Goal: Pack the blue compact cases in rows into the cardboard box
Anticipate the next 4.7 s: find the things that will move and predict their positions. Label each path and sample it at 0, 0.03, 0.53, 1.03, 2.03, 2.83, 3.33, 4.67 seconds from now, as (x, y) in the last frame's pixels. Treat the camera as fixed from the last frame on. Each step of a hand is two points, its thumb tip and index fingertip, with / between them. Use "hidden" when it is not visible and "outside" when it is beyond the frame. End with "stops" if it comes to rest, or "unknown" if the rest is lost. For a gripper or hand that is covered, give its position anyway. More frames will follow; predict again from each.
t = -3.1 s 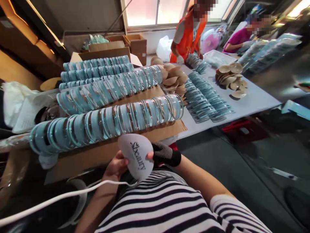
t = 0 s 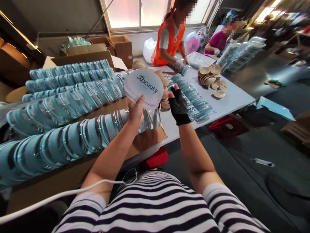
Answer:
stack of white oval beauty labels: (144, 89) (144, 90) (136, 93) (127, 94) (131, 96) (113, 96) (114, 97) (91, 101)
white oval beauty label: hidden hidden (171, 99) (147, 123) hidden hidden hidden hidden
white oval beauty label: hidden hidden hidden hidden hidden (136, 131) (133, 125) hidden
left hand: (145, 95)/(142, 91) (146, 96)/(143, 92) (139, 102)/(136, 96) (127, 99)/(123, 92) (131, 103)/(129, 99) (113, 102)/(109, 94) (115, 102)/(112, 96) (94, 107)/(89, 99)
right hand: (167, 97)/(167, 92) (165, 95)/(168, 87) (181, 116)/(177, 110) (150, 124)/(154, 121) (146, 102)/(152, 88) (141, 136)/(145, 132) (134, 125)/(137, 124) (124, 137)/(129, 132)

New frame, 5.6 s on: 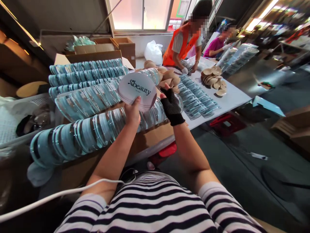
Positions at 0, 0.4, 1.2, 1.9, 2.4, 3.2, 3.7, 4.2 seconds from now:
stack of white oval beauty labels: (137, 91) (138, 101) (120, 95) (118, 96) (120, 95) (96, 94) (99, 97) (98, 98)
white oval beauty label: hidden (138, 94) (140, 130) hidden hidden hidden hidden hidden
white oval beauty label: hidden hidden hidden hidden hidden (145, 128) (133, 137) (126, 121)
left hand: (140, 97)/(135, 93) (141, 104)/(138, 102) (121, 98)/(117, 95) (121, 100)/(114, 96) (124, 100)/(120, 98) (101, 101)/(98, 96) stops

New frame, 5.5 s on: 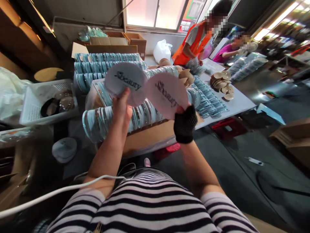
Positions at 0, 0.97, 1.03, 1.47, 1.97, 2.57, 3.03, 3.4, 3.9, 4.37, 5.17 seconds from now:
stack of white oval beauty labels: (125, 83) (122, 88) (121, 89) (124, 90) (125, 91) (102, 90) (97, 93) (104, 93) (111, 93) (83, 95) (79, 97)
white oval beauty label: (166, 95) (142, 113) (140, 113) hidden hidden hidden hidden hidden hidden hidden hidden
white oval beauty label: hidden hidden hidden hidden (126, 84) (130, 119) (130, 119) hidden hidden hidden hidden
white oval beauty label: hidden hidden hidden hidden hidden hidden hidden hidden (114, 87) (116, 126) hidden
left hand: (131, 89)/(125, 85) (124, 93)/(118, 88) (124, 93)/(118, 88) (129, 93)/(122, 90) (130, 94)/(126, 91) (107, 94)/(99, 89) (96, 94)/(97, 92) (110, 96)/(101, 90) (112, 96)/(106, 91) (87, 98)/(80, 95) (81, 100)/(80, 97)
right hand: (175, 108)/(173, 104) (146, 119)/(147, 119) (145, 118)/(146, 119) (145, 119)/(142, 118) (140, 99)/(141, 91) (135, 127)/(134, 121) (132, 121)/(134, 121) (136, 118)/(133, 116) (131, 94)/(132, 79) (120, 134)/(120, 123) (117, 134)/(115, 129)

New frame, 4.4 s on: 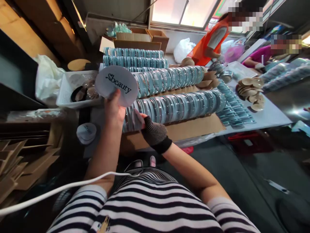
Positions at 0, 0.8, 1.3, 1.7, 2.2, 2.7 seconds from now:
stack of white oval beauty labels: (116, 86) (112, 88) (121, 89) stops
left hand: (119, 89)/(113, 85) (114, 90)/(112, 87) (127, 94)/(120, 89) (128, 93)/(123, 89) (130, 94)/(125, 91) (128, 94)/(122, 90)
right hand: (142, 128)/(142, 117) (138, 127)/(136, 122) (141, 101)/(144, 83) (132, 99)/(139, 79) (133, 101)/(138, 83) (134, 104)/(137, 86)

